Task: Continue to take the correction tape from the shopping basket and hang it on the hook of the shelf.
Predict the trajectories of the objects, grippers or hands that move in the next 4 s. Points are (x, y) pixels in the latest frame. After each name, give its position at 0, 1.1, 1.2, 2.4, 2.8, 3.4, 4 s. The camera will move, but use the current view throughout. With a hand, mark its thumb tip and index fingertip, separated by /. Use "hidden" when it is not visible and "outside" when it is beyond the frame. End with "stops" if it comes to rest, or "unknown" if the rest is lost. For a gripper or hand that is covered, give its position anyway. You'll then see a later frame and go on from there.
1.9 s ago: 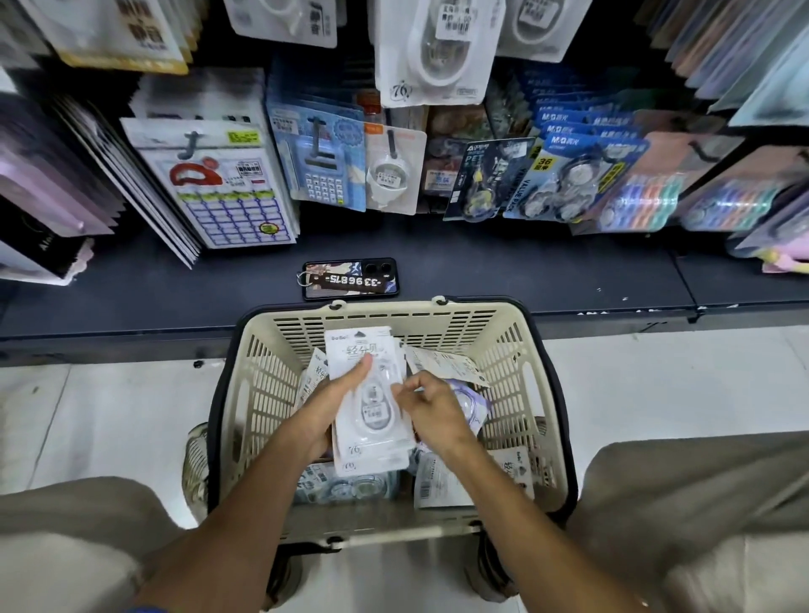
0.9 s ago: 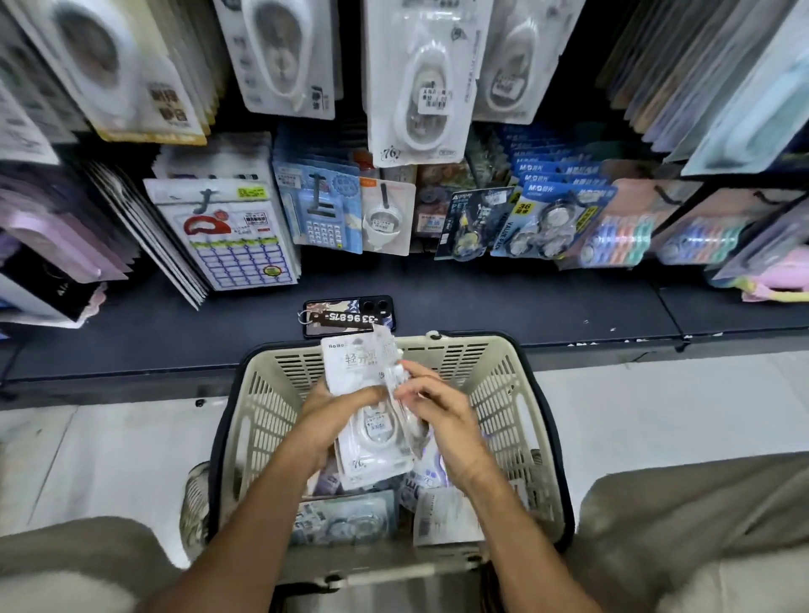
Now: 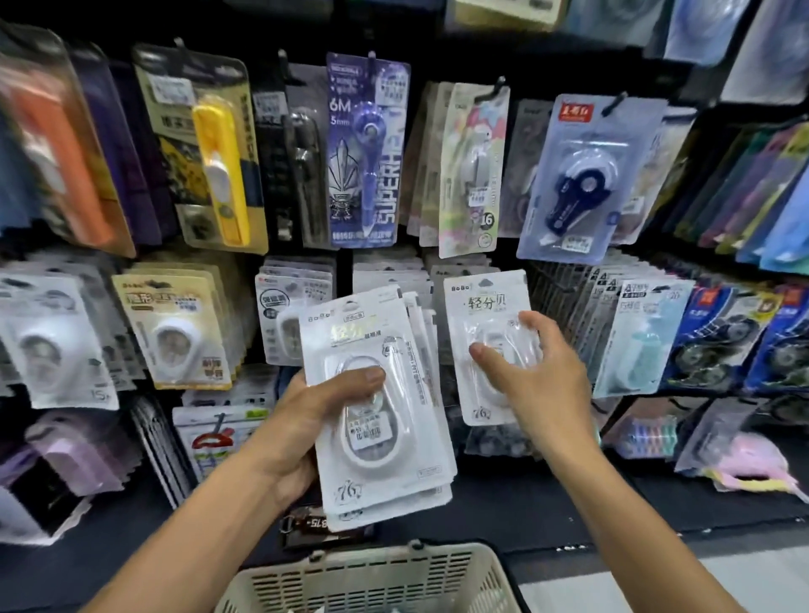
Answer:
white correction tape pack: (367, 402) (366, 388) (367, 386) (374, 366) (378, 372) (371, 364) (476, 345)
white correction tape pack: (493, 346) (490, 351) (500, 357) (465, 332) hidden hidden hidden
white correction tape pack: hidden hidden hidden hidden (452, 345) (465, 327) hidden
left hand: (382, 397)/(387, 369) (387, 365)/(367, 330) (386, 365)/(368, 331) (384, 371)/(361, 319) (394, 364)/(376, 320) (374, 348)/(365, 315) (402, 380)/(397, 316)
right hand: (480, 340)/(521, 313) (511, 357)/(513, 370) (516, 362)/(519, 369) (486, 377)/(505, 358) (461, 370)/(464, 358) (450, 388)/(477, 345) (487, 350)/(491, 331)

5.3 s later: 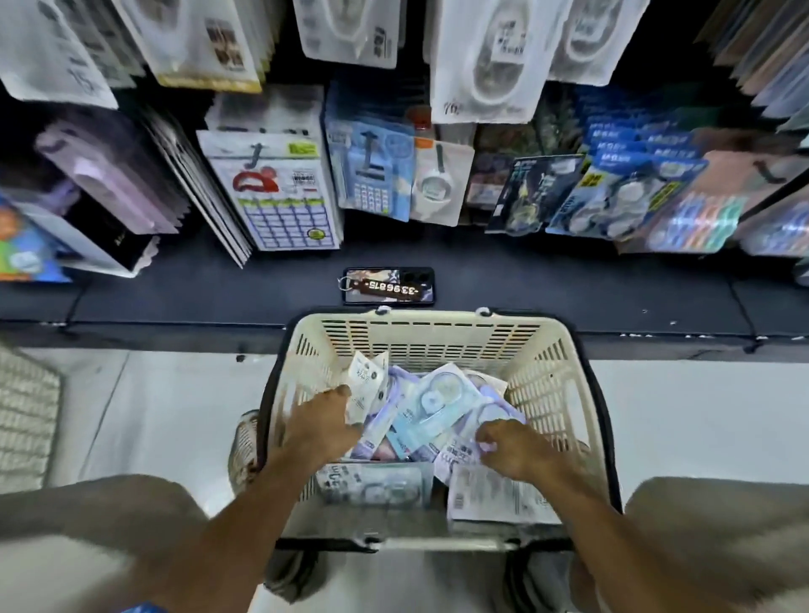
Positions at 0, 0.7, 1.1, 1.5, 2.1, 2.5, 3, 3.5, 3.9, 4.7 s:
white correction tape pack: (498, 495) (498, 495) (498, 495) (498, 495) (498, 495) (498, 495) (466, 487) (465, 416) (391, 422) (365, 421)
white correction tape pack: (365, 384) (386, 359) (438, 348) (423, 395) (463, 330) (431, 344) (396, 389) (385, 397) hidden hidden
white correction tape pack: hidden hidden (391, 389) (397, 434) (409, 347) (396, 360) (423, 347) (417, 367) hidden hidden
purple 30m correction tape pack: (480, 427) (480, 427) (480, 427) (480, 427) (480, 427) (480, 427) (480, 427) (480, 427) (480, 427) (496, 433)
left hand: (362, 425)/(348, 393) (367, 356)/(370, 337) (428, 347)/(425, 342) (423, 369)/(419, 359) (428, 386)/(420, 341) (431, 368)/(429, 352) (416, 401)/(400, 380) (407, 405)/(387, 381) (414, 409)/(403, 400) (383, 404)/(370, 400)
right hand: (481, 454)/(478, 445) (417, 385)/(423, 339) (425, 357)/(434, 342) (421, 418)/(414, 390) (462, 331)/(469, 337) (434, 365)/(437, 361) (482, 449)/(469, 450) (478, 388)/(473, 396) (463, 413)/(464, 414) (505, 408)/(495, 407)

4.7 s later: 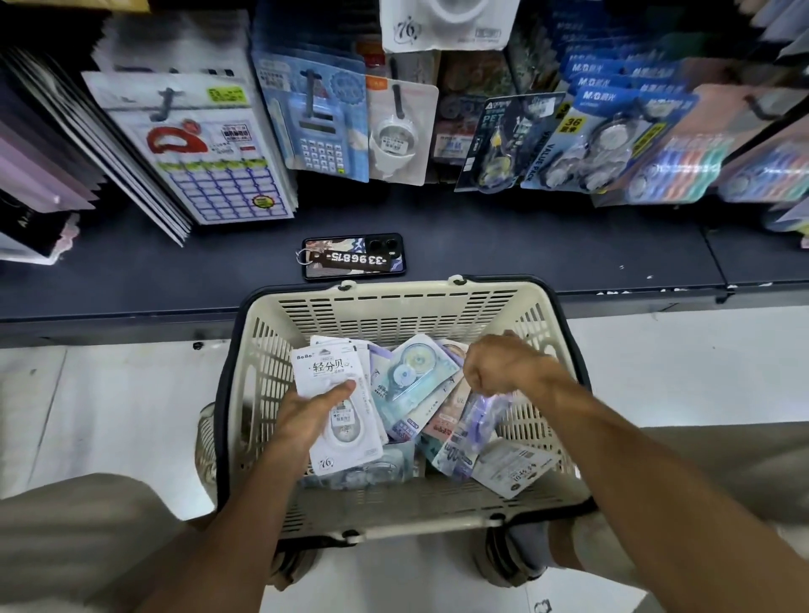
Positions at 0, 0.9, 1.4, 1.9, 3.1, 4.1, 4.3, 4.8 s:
purple 30m correction tape pack: (478, 423) (476, 429) (456, 436) (427, 345) (342, 399) hidden hidden hidden
light blue correction tape pack: (412, 377) (412, 377) (412, 377) (412, 377) (407, 405) outside outside outside
right hand: (485, 379)/(474, 379) (484, 382)/(475, 389) (467, 407)/(439, 392) (437, 327)/(434, 324) (402, 399)/(400, 379) outside outside outside

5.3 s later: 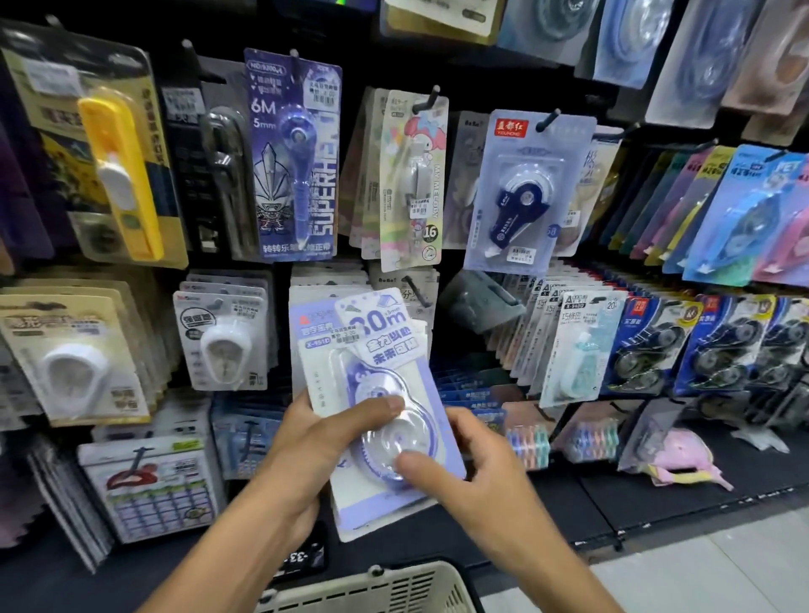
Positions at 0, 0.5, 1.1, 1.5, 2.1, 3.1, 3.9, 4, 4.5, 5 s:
white correction tape pack: hidden (366, 423) (361, 423) (349, 409) (301, 385) (314, 380) (434, 375) (445, 379) (421, 331) (421, 331)
white correction tape pack: hidden hidden hidden (403, 388) (371, 385) (440, 376) hidden hidden hidden hidden
white correction tape pack: hidden hidden hidden (438, 382) (437, 369) (407, 288) hidden hidden hidden hidden
purple 30m correction tape pack: (377, 407) (510, 369) (485, 315) stops
left hand: (398, 424)/(390, 384) (386, 418)/(379, 379) (383, 417)/(378, 376) (386, 410)/(374, 371) (324, 380)/(322, 344) (333, 369)/(331, 345) (372, 405)/(360, 340) (370, 411)/(358, 345) (329, 466)/(337, 433) outside
right hand: (406, 454)/(406, 427) (529, 392)/(533, 405) (494, 406)/(508, 397) (422, 407)/(406, 392) (467, 389)/(466, 374) (454, 390)/(465, 369) (455, 389)/(454, 370) (462, 393)/(464, 371) (414, 497)/(410, 464) outside

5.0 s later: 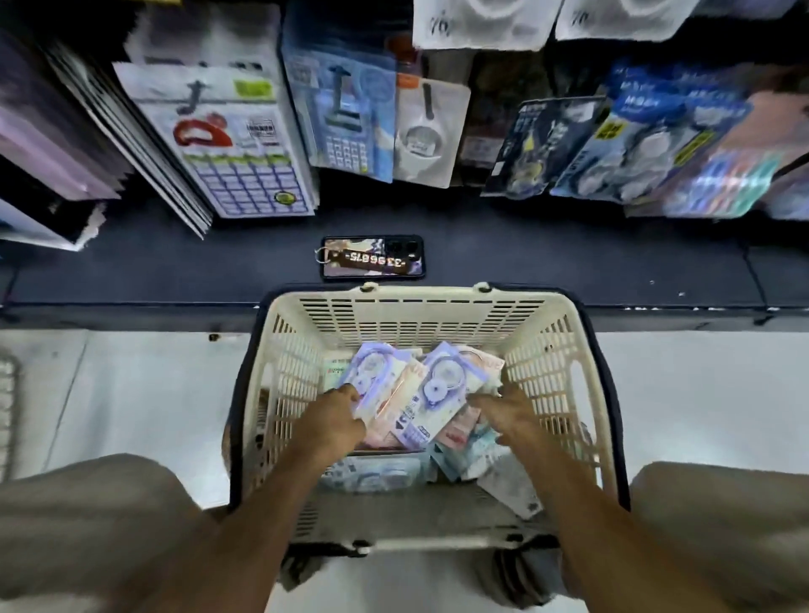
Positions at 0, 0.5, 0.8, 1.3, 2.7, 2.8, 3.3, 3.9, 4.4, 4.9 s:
pale blue 30m correction tape pack: hidden hidden hidden hidden (694, 51) (630, 10) outside outside hidden hidden
purple 30m correction tape pack: (437, 394) (434, 389) (441, 393) (425, 381) (683, 249) (652, 244) hidden hidden hidden hidden
light blue correction tape pack: hidden hidden hidden hidden (441, 329) hidden hidden hidden (598, 38) outside
purple 30m correction tape pack: (369, 383) (374, 373) (374, 375) (373, 371) (348, 449) (348, 449) hidden hidden hidden hidden
left hand: (357, 425)/(358, 401) (365, 403)/(361, 377) (364, 407)/(363, 382) (361, 401)/(361, 384) (621, 394)/(580, 304) (615, 308)/(575, 243) outside outside outside outside
right hand: (464, 402)/(482, 395) (441, 364)/(467, 370) (446, 370)/(475, 377) (438, 351)/(473, 367) (594, 304)/(558, 235) (575, 332)/(565, 212) outside outside outside outside

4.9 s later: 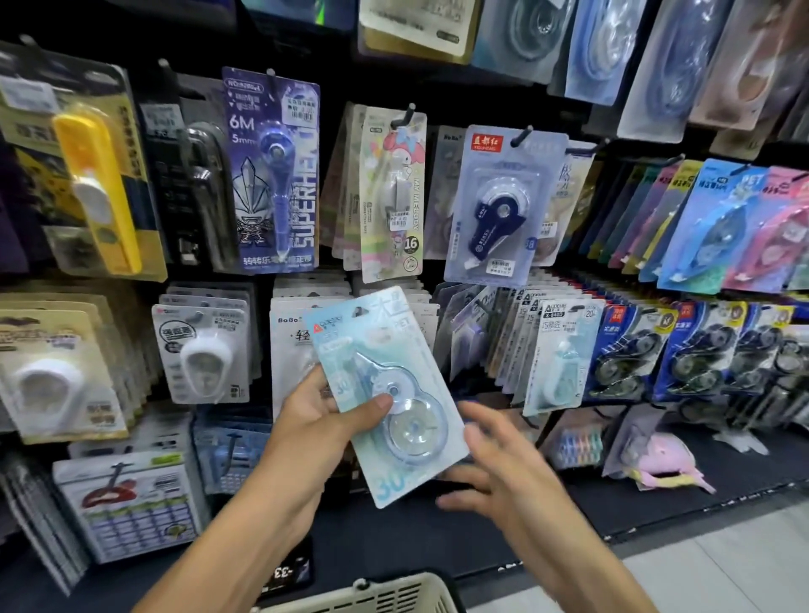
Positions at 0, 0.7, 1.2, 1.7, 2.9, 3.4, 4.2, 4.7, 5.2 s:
light blue correction tape pack: (386, 396) (466, 348) stops
purple 30m correction tape pack: hidden hidden outside outside outside (298, 584) (255, 425) (272, 460) (316, 430)
pink correction tape pack: hidden hidden hidden outside outside outside (343, 456) (357, 429) (517, 377)
pink correction tape pack: hidden hidden hidden hidden hidden hidden hidden (301, 552) (307, 514)
left hand: (393, 402)/(381, 363) (329, 423)/(323, 367) outside outside outside outside (199, 442)/(221, 382) (346, 448)/(337, 408) (341, 446)/(326, 396)
right hand: (439, 445)/(445, 419) (501, 439)/(533, 419) outside outside outside outside/(334, 580) (378, 497)/(355, 450) (386, 461)/(415, 444) (538, 398)/(527, 415)

